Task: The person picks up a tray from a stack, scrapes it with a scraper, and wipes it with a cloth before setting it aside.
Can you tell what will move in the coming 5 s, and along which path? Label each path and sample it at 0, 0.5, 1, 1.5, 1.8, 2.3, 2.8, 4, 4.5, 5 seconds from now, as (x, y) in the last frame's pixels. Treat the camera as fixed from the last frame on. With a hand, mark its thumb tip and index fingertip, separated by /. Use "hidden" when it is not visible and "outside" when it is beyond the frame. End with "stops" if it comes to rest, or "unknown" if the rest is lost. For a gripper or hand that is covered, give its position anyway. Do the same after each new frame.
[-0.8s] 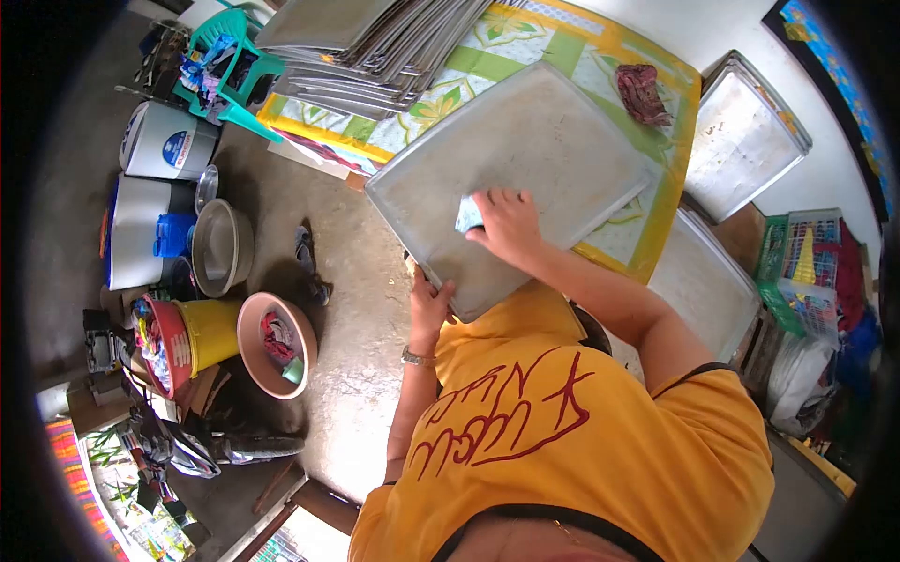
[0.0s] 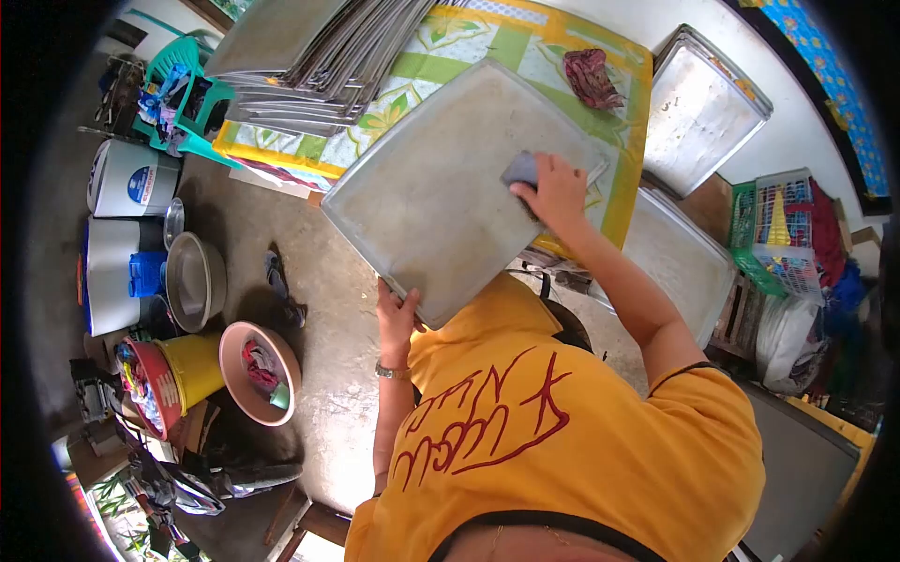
small dark flat scraper: (522, 171) (562, 151) (588, 129) (525, 169) (531, 146) (480, 192) (544, 122) (469, 136) (444, 117) (387, 151)
right hand: (516, 188)/(538, 158) (542, 165)/(566, 152) (570, 133)/(602, 120) (522, 185)/(544, 154) (522, 164)/(546, 139) (489, 199)/(506, 170) (536, 135)/(563, 119) (464, 149)/(486, 126) (431, 129)/(455, 108) (377, 171)/(396, 146)

